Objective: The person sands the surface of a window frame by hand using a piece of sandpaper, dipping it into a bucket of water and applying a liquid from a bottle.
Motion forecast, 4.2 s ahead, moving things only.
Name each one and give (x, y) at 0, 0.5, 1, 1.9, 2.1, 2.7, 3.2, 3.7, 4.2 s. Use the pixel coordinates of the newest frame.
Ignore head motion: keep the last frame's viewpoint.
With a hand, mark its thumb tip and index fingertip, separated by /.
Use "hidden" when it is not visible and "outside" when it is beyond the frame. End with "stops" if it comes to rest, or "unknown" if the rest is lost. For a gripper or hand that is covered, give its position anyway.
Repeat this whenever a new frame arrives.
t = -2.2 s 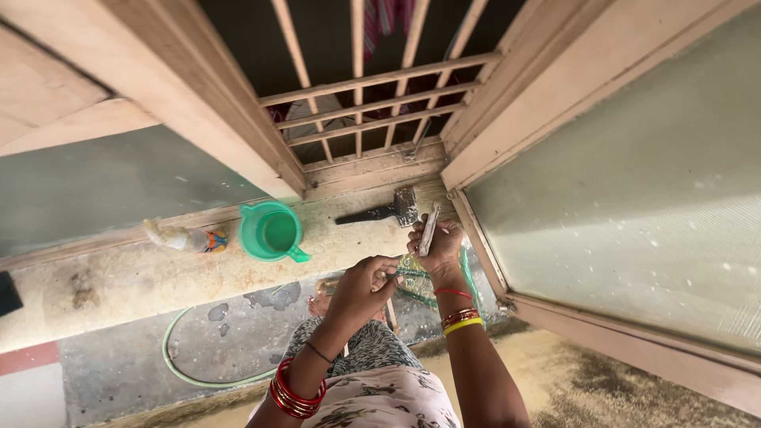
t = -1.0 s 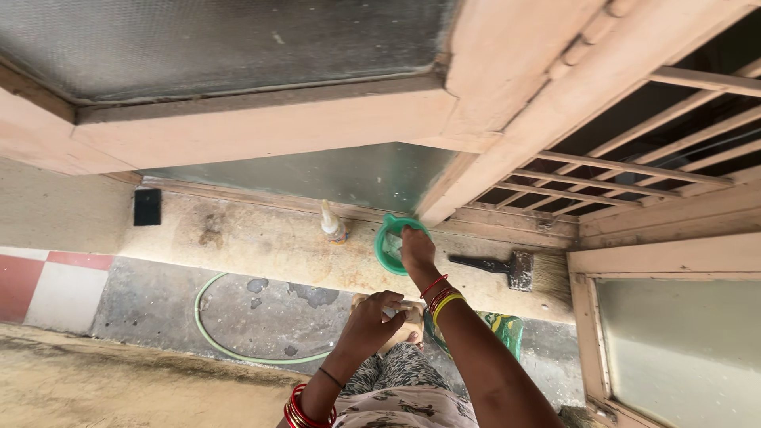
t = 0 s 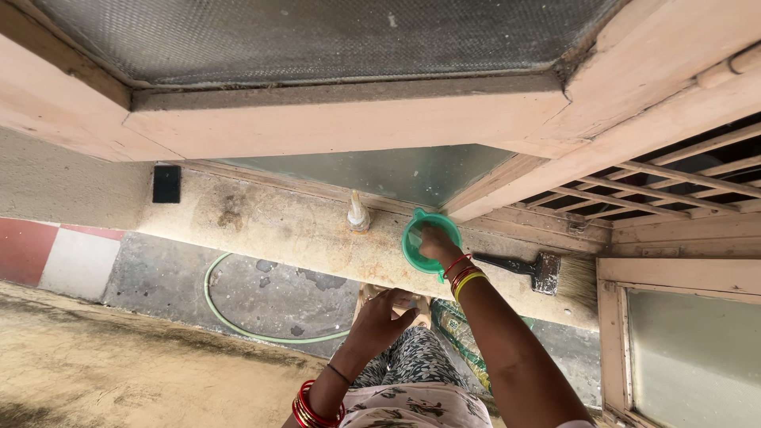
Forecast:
folded whitish piece of sandpaper: (415, 240) (414, 233) (420, 245) (422, 242) (413, 242) (510, 287) (599, 322) (601, 312) (592, 318)
left hand: (416, 311)/(410, 295) (427, 313)/(418, 297) (435, 317)/(427, 297) (428, 309)/(422, 297) (423, 299)/(422, 289) (474, 313)/(474, 305) (528, 359)/(525, 348) (532, 369)/(529, 359) (547, 390)/(543, 381)
right hand: (425, 248)/(423, 239) (408, 233)/(423, 231) (419, 245)/(425, 243) (418, 242)/(427, 241) (404, 242)/(420, 234) (506, 290)/(524, 287) (588, 324)/(613, 322) (588, 316)/(619, 312) (577, 333)/(610, 322)

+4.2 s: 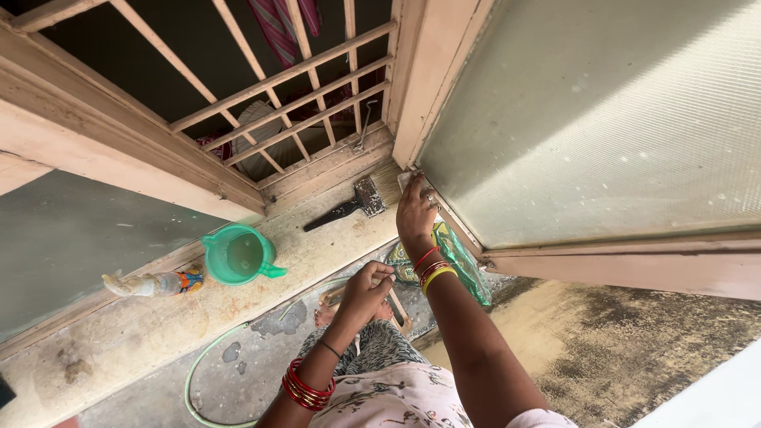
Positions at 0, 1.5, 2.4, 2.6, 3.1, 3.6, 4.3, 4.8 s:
folded whitish piece of sandpaper: (407, 182) (471, 240) (408, 204) (406, 171) (402, 147) (410, 150) (462, 221) (480, 242)
left hand: (392, 279)/(390, 272) (421, 288)/(420, 281) (407, 216)/(398, 210) (409, 180)/(400, 175) (405, 159)/(399, 152) (414, 161)/(409, 148) (464, 232)/(463, 221) (478, 249)/(481, 238)
right hand: (410, 203)/(420, 172) (471, 248)/(471, 247) (454, 263)/(458, 258) (470, 268)/(485, 269) (497, 242)/(535, 246) (502, 244)/(530, 244) (507, 252)/(535, 249) (507, 252)/(534, 250)

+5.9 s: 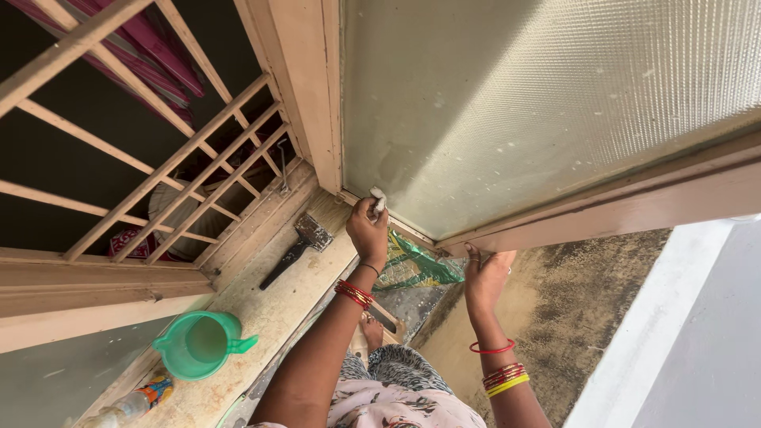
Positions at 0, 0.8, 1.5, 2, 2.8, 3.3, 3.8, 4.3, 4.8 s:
folded whitish piece of sandpaper: (378, 201) (357, 184) (423, 221) (456, 243) (452, 227) (394, 196) (350, 172) (360, 168) (418, 199)
left hand: (384, 208)/(378, 201) (361, 195)/(358, 182) (423, 232)/(421, 221) (451, 254)/(452, 244) (452, 241)/(449, 227) (399, 207)/(393, 195) (355, 183)/(351, 173) (364, 179)/(360, 164) (417, 211)/(418, 198)
right hand: (469, 245)/(501, 232) (465, 247)/(494, 236) (465, 249)/(495, 236) (465, 251)/(486, 240) (464, 249)/(487, 244) stops

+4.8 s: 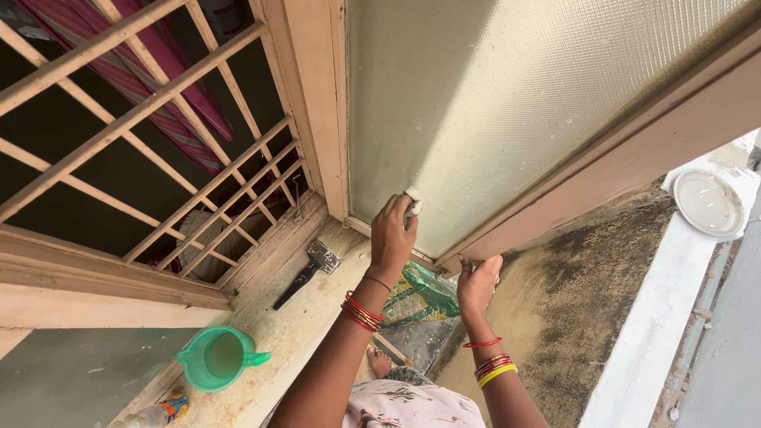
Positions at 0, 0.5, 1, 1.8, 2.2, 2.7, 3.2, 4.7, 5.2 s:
folded whitish piece of sandpaper: (413, 202) (453, 222) (475, 235) (494, 228) (493, 226) (442, 201) (455, 212) (441, 179) (399, 177)
left hand: (412, 213)/(412, 201) (449, 236)/(447, 224) (469, 251)/(469, 236) (481, 246)/(486, 232) (480, 241)/(485, 227) (429, 208)/(427, 195) (436, 220)/(433, 202) (364, 231)/(354, 206) (351, 232)/(340, 209)
right hand: (462, 255)/(487, 248) (464, 258)/(487, 248) (450, 280)/(464, 275) (474, 280)/(490, 251) (455, 273)/(486, 243) (416, 243)/(435, 207) (428, 231)/(453, 213) (423, 188)/(430, 166) (384, 188)/(386, 165)

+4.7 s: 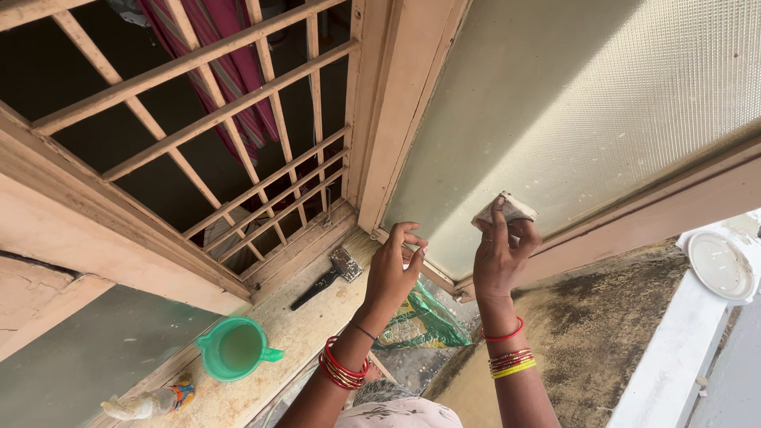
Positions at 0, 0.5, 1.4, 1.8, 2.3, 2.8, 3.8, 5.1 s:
folded whitish piece of sandpaper: (504, 214) (465, 205) (412, 170) (446, 198) (427, 175) (423, 149) (453, 164) (564, 227)
left hand: (423, 250)/(417, 225) (411, 249)/(404, 225) (380, 242)/(371, 222) (389, 241)/(379, 218) (381, 245)/(373, 221) (384, 239)/(375, 217) (401, 239)/(393, 215) (445, 242)/(442, 218)
right hand: (482, 219)/(497, 200) (447, 213)/(457, 192) (402, 193)/(399, 162) (438, 213)/(438, 189) (408, 189)/(413, 164) (405, 167)/(412, 137) (439, 178)/(446, 150) (545, 235)/(567, 216)

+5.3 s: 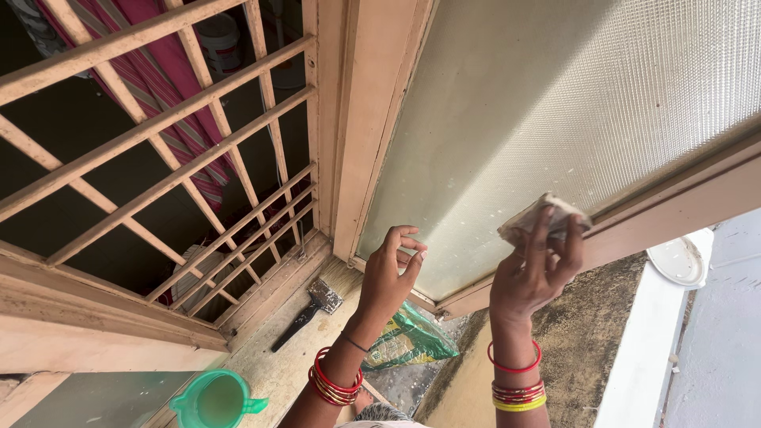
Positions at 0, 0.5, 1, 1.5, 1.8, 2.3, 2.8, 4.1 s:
folded whitish piece of sandpaper: (545, 222) (550, 211) (519, 188) (470, 161) (442, 146) (423, 130) (426, 105) (591, 176)
left hand: (423, 253)/(416, 230) (427, 230)/(422, 209) (419, 229)/(416, 207) (407, 224)/(401, 203) (401, 219)/(394, 199) (392, 209)/(385, 189) (390, 202)/(382, 181) (442, 203)/(437, 178)
right hand: (538, 228)/(544, 209) (509, 219)/(549, 198) (482, 193)/(513, 172) (446, 173)/(458, 146) (420, 163)/(425, 133) (402, 147)/(405, 116) (398, 126)/(411, 89) (564, 188)/(592, 159)

